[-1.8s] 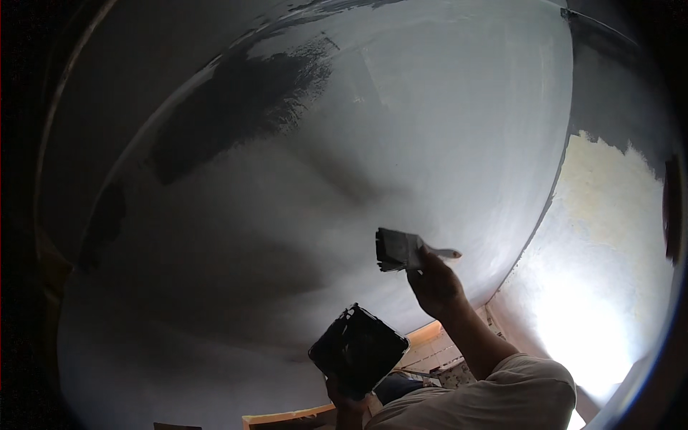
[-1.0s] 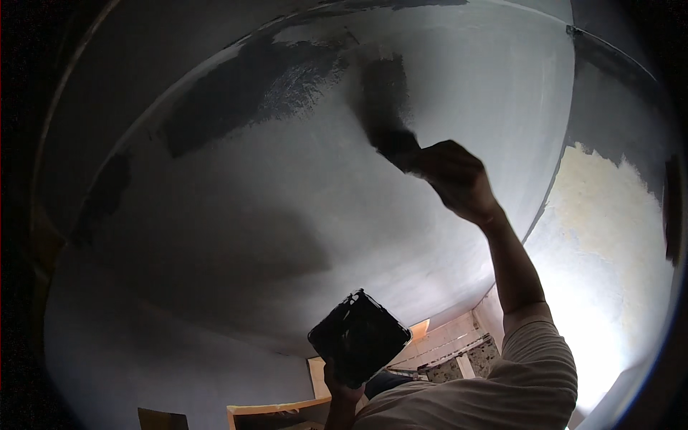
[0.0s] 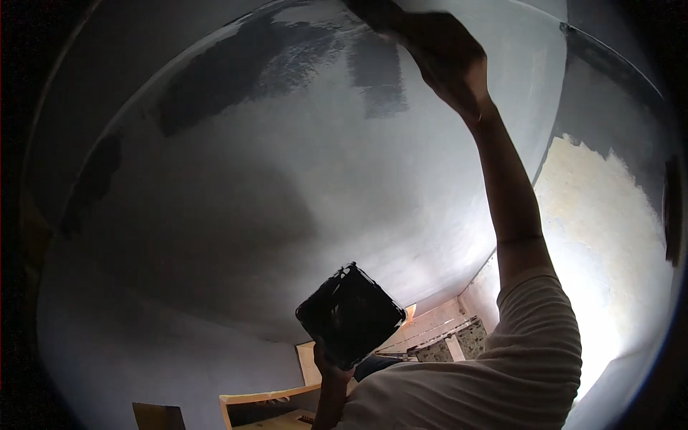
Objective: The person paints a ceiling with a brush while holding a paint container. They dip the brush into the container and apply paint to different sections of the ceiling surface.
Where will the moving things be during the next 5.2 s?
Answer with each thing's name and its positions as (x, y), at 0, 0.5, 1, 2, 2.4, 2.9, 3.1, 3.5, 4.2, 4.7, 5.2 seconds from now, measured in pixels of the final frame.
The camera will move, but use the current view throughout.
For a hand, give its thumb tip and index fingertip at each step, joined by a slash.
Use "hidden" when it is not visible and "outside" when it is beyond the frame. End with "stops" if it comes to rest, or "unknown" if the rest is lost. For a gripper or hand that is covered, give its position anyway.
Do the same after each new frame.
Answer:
flat paint brush: (396, 21) (448, 29) (441, 52) (430, 261) (527, 221) (500, 246) (506, 250) (501, 251) (496, 245) (520, 226) (527, 223)
square paint-coated container: (350, 316) (349, 315) (345, 315) (382, 287) (492, 270) (464, 244) (466, 247) (466, 247) (462, 251) (469, 255) (475, 252)
left hand: (321, 343)/(329, 325) (321, 345)/(332, 326) (317, 343)/(327, 323) (348, 292)/(368, 282) (407, 264)/(428, 257) (444, 260)/(460, 254) (447, 259)/(462, 254) (450, 259)/(461, 252) (443, 266)/(453, 260) (449, 264)/(449, 252) (444, 256)/(462, 249)
right hand: (411, 53)/(397, 41) (443, 37)/(435, 26) (433, 60)/(430, 46) (428, 268)/(420, 259) (496, 237)/(498, 220) (495, 258)/(490, 235) (492, 265)/(493, 241) (485, 264)/(484, 249) (491, 253)/(486, 239) (521, 226)/(515, 222) (525, 225)/(523, 217)

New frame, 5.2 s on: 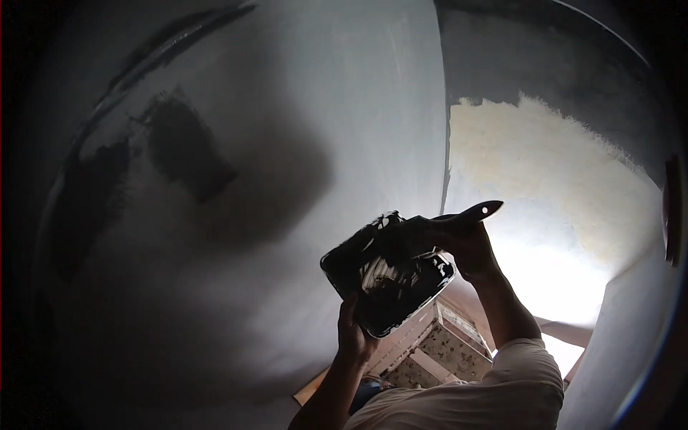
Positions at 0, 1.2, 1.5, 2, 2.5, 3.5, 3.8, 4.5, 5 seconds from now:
flat paint brush: (432, 228) (408, 260) (414, 240) (425, 208) (422, 38) (371, 87) (436, 66) (448, 57) (424, 55)
square paint-coated container: (386, 273) (376, 270) (376, 267) (380, 269) (373, 269) (327, 312) (326, 313) (322, 315) (319, 315)
left hand: (353, 291)/(373, 274) (348, 290)/(370, 269) (348, 289)/(368, 267) (345, 285)/(366, 262) (335, 292)/(354, 271) (297, 338)/(314, 325) (299, 341)/(314, 329) (300, 343)/(313, 332) (297, 341)/(310, 333)
right hand: (429, 232)/(425, 222) (402, 268)/(398, 254) (409, 245)/(405, 237) (429, 217)/(423, 201) (414, 38)/(417, 35) (373, 90)/(371, 78) (432, 72)/(436, 68) (439, 57)/(441, 55) (417, 59)/(417, 51)

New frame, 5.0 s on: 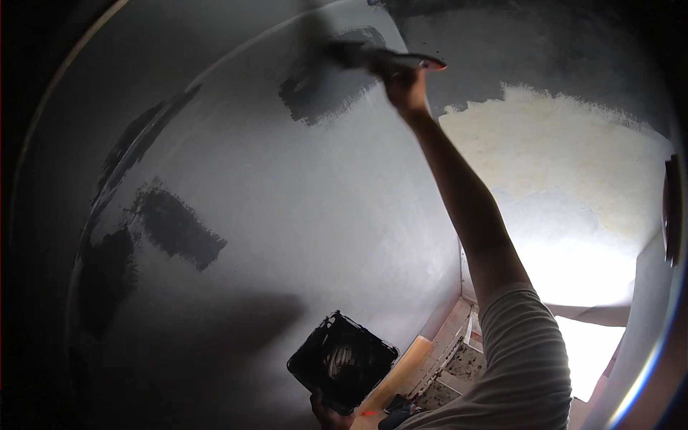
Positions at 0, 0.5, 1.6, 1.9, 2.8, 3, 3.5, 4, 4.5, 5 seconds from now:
flat paint brush: (382, 59) (402, 82) (408, 60) (426, 93) (388, 105) (417, 73) (414, 93) (386, 122) (380, 107) (409, 56)
right hand: (376, 66)/(372, 57) (394, 86)/(393, 75) (416, 68)/(409, 60) (430, 100)/(427, 98) (386, 110)/(385, 104) (411, 76)/(412, 71) (411, 94)/(411, 91) (389, 127)/(388, 117) (377, 113)/(375, 106) (402, 62)/(402, 55)

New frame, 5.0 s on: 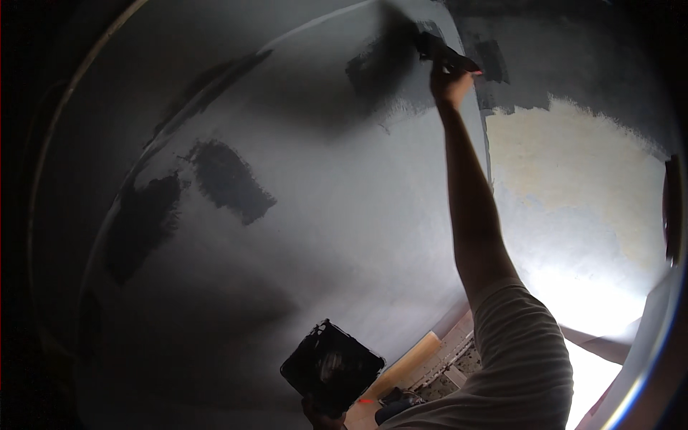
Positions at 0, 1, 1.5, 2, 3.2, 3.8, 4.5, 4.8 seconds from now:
flat paint brush: (443, 53) (367, 85) (456, 75) (270, 270) (287, 402) (293, 408) (315, 376) (320, 369)
square paint-coated container: (332, 367) (330, 363) (331, 368) (329, 367) (326, 403) stops
left hand: (306, 392)/(317, 375) (308, 393)/(316, 374) (329, 402)/(321, 384) (317, 398)/(316, 383) (343, 414)/(323, 408) (354, 429)/outside (321, 428)/(324, 414) (326, 429)/(330, 413)
right hand: (434, 59)/(435, 51) (361, 88)/(361, 83) (449, 74)/(447, 67) (288, 264)/(279, 255) (295, 413)/(302, 407) (293, 420)/(295, 417) (315, 386)/(307, 381) (325, 378)/(315, 374)

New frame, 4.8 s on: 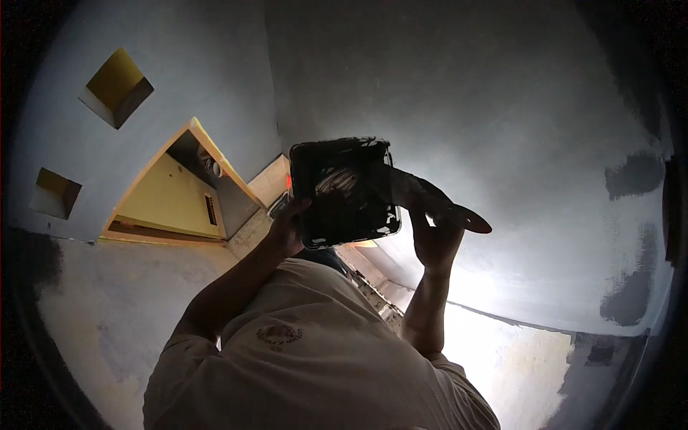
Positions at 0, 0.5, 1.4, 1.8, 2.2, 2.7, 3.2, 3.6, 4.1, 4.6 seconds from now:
flat paint brush: (425, 197) (410, 187) (352, 205) (379, 198) (367, 199) (386, 169) (352, 200) (354, 190) (446, 200) (402, 214)
square paint-coated container: (343, 192) (348, 190) (364, 181) (358, 173) (360, 180) (354, 185) (356, 189) (355, 187) (370, 187) (387, 177)
left hand: (304, 198)/(326, 193) (322, 213)/(325, 187) (327, 197)/(334, 175) (323, 175)/(342, 165) (326, 177)/(345, 171) (314, 185)/(330, 167) (316, 193)/(333, 181) (316, 194)/(334, 181) (333, 188)/(352, 177) (348, 184)/(366, 168)
right hand: (408, 202)/(414, 189) (399, 187)/(401, 179) (352, 201)/(337, 184) (367, 208)/(362, 191) (360, 208)/(358, 191) (377, 183)/(381, 167) (348, 205)/(352, 185) (351, 204)/(357, 186) (433, 195)/(434, 186) (404, 215)/(402, 199)

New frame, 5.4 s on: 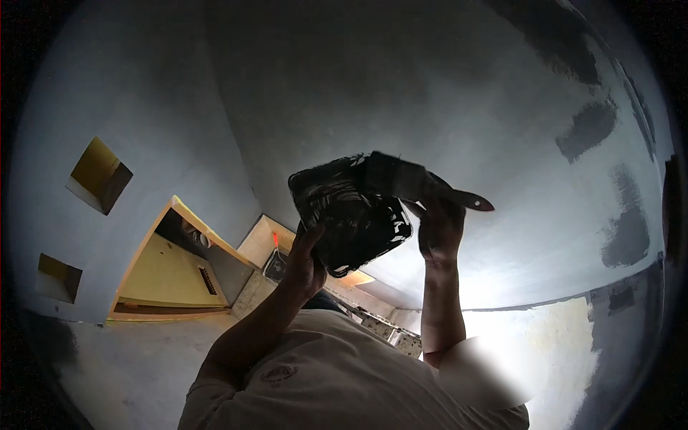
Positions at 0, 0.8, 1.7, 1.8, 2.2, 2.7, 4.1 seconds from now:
flat paint brush: (421, 186) (429, 224) (400, 226) (401, 225) (453, 158) (404, 80) (365, 99)
square paint-coated container: (348, 213) (331, 193) (319, 198) (318, 199) (326, 200) (318, 205) (324, 209)
left hand: (322, 225)/(328, 207) (300, 195)/(317, 185) (311, 225)/(295, 208) (310, 225)/(295, 208) (306, 226)/(306, 207) (299, 229)/(301, 210) (303, 231)/(305, 214)
right hand: (428, 193)/(426, 175) (421, 236)/(415, 222) (403, 223)/(397, 217) (405, 223)/(399, 217) (447, 168)/(457, 150) (407, 89)/(400, 67) (374, 99)/(360, 82)

